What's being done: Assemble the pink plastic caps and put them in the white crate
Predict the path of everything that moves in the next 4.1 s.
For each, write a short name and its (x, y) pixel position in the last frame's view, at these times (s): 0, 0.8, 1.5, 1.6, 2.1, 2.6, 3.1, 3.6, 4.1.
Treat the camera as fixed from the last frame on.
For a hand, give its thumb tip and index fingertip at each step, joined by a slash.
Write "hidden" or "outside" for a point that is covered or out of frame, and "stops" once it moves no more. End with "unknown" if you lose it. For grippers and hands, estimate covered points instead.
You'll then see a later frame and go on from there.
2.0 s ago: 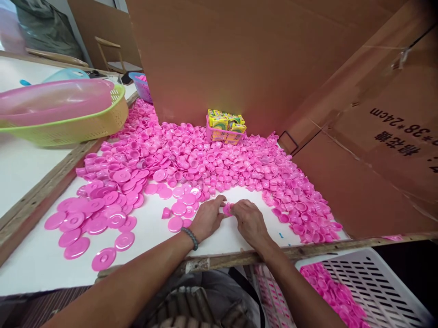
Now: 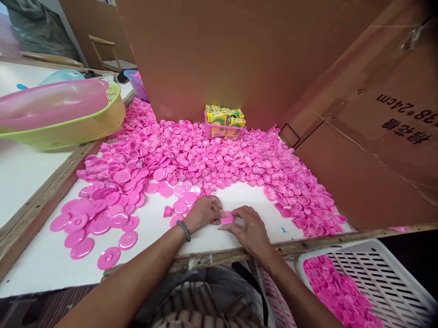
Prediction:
pink plastic disc: (227, 220) (229, 221) (230, 225) (246, 230) hidden hidden hidden hidden hidden
small pink plastic cap: (227, 216) (229, 217) (230, 222) (247, 229) hidden hidden hidden hidden hidden
small pink plastic cap: hidden hidden hidden hidden hidden (217, 188) (220, 212) stops
left hand: (231, 215)/(222, 211) (232, 221)/(221, 214) (232, 220)/(221, 219) (220, 209)/(211, 210) (202, 205)/(200, 195) (221, 220)/(218, 219) (221, 221)/(219, 209) (221, 219)/(219, 208) (215, 220)/(219, 204)
right hand: (226, 223)/(229, 214) (226, 225)/(228, 217) (233, 224)/(230, 219) (252, 231)/(249, 229) (279, 249)/(277, 243) (224, 200)/(215, 198) (229, 214)/(224, 218) (228, 218)/(219, 220) (227, 221)/(218, 224)

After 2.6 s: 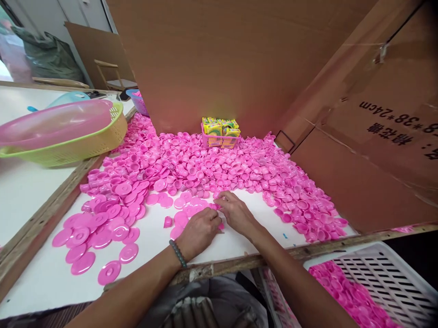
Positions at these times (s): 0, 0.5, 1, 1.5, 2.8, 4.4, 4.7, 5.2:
pink plastic disc: (220, 225) (217, 224) (217, 223) (216, 224) (225, 226) (226, 231) stops
small pink plastic cap: (216, 196) (220, 220) (218, 220) (217, 222) (225, 223) (225, 228) stops
left hand: (221, 228)/(218, 226) (221, 228)/(220, 217) (222, 227)/(219, 216) (215, 228)/(219, 212) (227, 226)/(220, 222) (229, 230)/(221, 224) (230, 230)/(221, 224) (228, 225)/(221, 221)
right hand: (224, 207)/(215, 205) (229, 221)/(224, 226) (228, 226)/(220, 228) (227, 228)/(219, 232) (227, 230)/(229, 230) (226, 236)/(223, 228) (227, 235)/(224, 226) (227, 227)/(224, 225)

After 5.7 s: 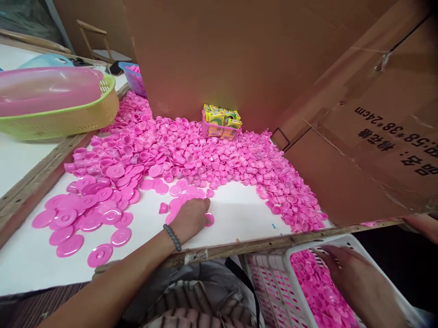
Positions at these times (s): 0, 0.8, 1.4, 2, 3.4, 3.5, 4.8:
pink plastic disc: (209, 220) (216, 213) (214, 214) (213, 211) (216, 208) (215, 208) (218, 212)
small pink plastic cap: hidden (225, 205) (217, 211) (214, 209) (215, 205) (215, 205) (218, 210)
left hand: (206, 218)/(205, 214) (217, 218)/(217, 210) (214, 215)/(215, 209) (216, 216)/(215, 207) (219, 204)/(216, 204) (218, 202)/(215, 204) (220, 210)/(212, 206)
right hand: (315, 248)/(313, 248) (227, 206)/(224, 211) (223, 216)/(218, 219) (221, 212)/(218, 217) (217, 211)/(214, 207) (217, 211)/(214, 209) (212, 219)/(220, 215)

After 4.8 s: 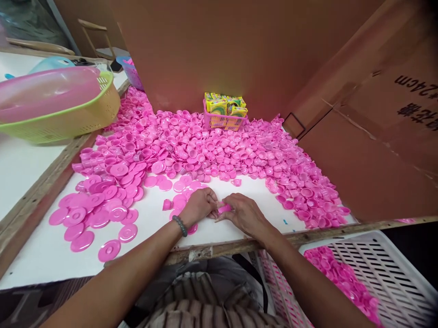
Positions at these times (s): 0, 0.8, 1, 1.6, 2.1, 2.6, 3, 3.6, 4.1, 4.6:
pink plastic disc: hidden hidden hidden (198, 225) (224, 210) (232, 205) (227, 203) (223, 203) (228, 202) (230, 206)
small pink plastic cap: (237, 182) (237, 182) (237, 182) (237, 182) (237, 183) (239, 197) (229, 200) (226, 201) (229, 200) (230, 203)
left hand: (226, 207)/(218, 202) (226, 210)/(218, 204) (228, 210)/(219, 206) (199, 221)/(197, 211) (225, 214)/(220, 204) (231, 209)/(231, 205) (230, 209)/(228, 197) (222, 206)/(224, 193) (228, 204)/(227, 198) (230, 200)/(223, 197)
right hand: (218, 215)/(227, 212) (222, 216)/(221, 210) (221, 214)/(222, 207) (320, 252)/(322, 248) (238, 184)/(237, 184) (242, 199)/(239, 203) (236, 202)/(232, 204) (231, 205)/(227, 211) (232, 200)/(230, 201) (229, 208)/(226, 198)

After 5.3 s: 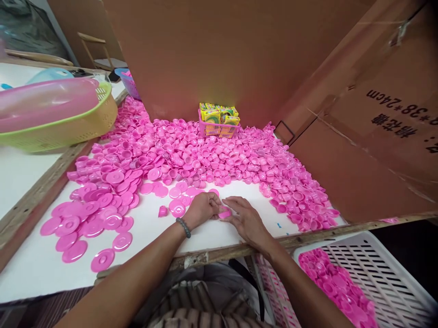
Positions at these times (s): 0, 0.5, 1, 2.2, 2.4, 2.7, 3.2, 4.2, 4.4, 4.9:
pink plastic disc: (214, 192) (214, 192) (214, 192) (214, 192) (215, 193) (217, 197) (220, 204) (218, 207) (220, 205) (222, 211)
small pink plastic cap: hidden hidden hidden hidden hidden hidden (229, 189) (220, 204) (222, 203) (222, 208)
left hand: (226, 209)/(220, 207) (229, 214)/(219, 207) (228, 216)/(218, 208) (212, 198)/(206, 194) (218, 201)/(214, 197) (216, 196)/(219, 194) (221, 202)/(217, 195) (217, 208)/(220, 192) (221, 208)/(222, 196) (223, 208)/(219, 205)
right hand: (223, 216)/(220, 205) (223, 218)/(224, 216) (221, 223)/(220, 215) unknown

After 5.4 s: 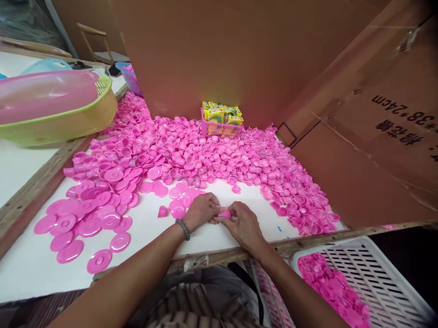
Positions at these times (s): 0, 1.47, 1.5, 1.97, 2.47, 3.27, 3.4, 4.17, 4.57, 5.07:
pink plastic disc: (224, 214) (226, 219) (226, 219) (231, 221) hidden hidden hidden hidden hidden hidden
small pink plastic cap: (225, 211) (227, 216) (227, 216) (231, 218) hidden hidden hidden hidden hidden hidden
pink plastic disc: hidden hidden hidden hidden (162, 212) (211, 198) (212, 199) (212, 206) stops
small pink plastic cap: (236, 189) (236, 189) (236, 189) (236, 189) (236, 189) (236, 189) (236, 189) (229, 193) (213, 203) (213, 204)
left hand: (227, 210)/(219, 208) (226, 222)/(222, 213) (226, 222)/(222, 213) (227, 221)/(224, 214) (161, 212)/(160, 209) (211, 195)/(211, 195) (211, 198)/(212, 197) (211, 201)/(212, 196) (209, 208)/(211, 200) (209, 209)/(210, 199)
right hand: (221, 217)/(228, 214) (223, 226)/(221, 221) (223, 226)/(221, 221) (231, 224)/(229, 217) unknown

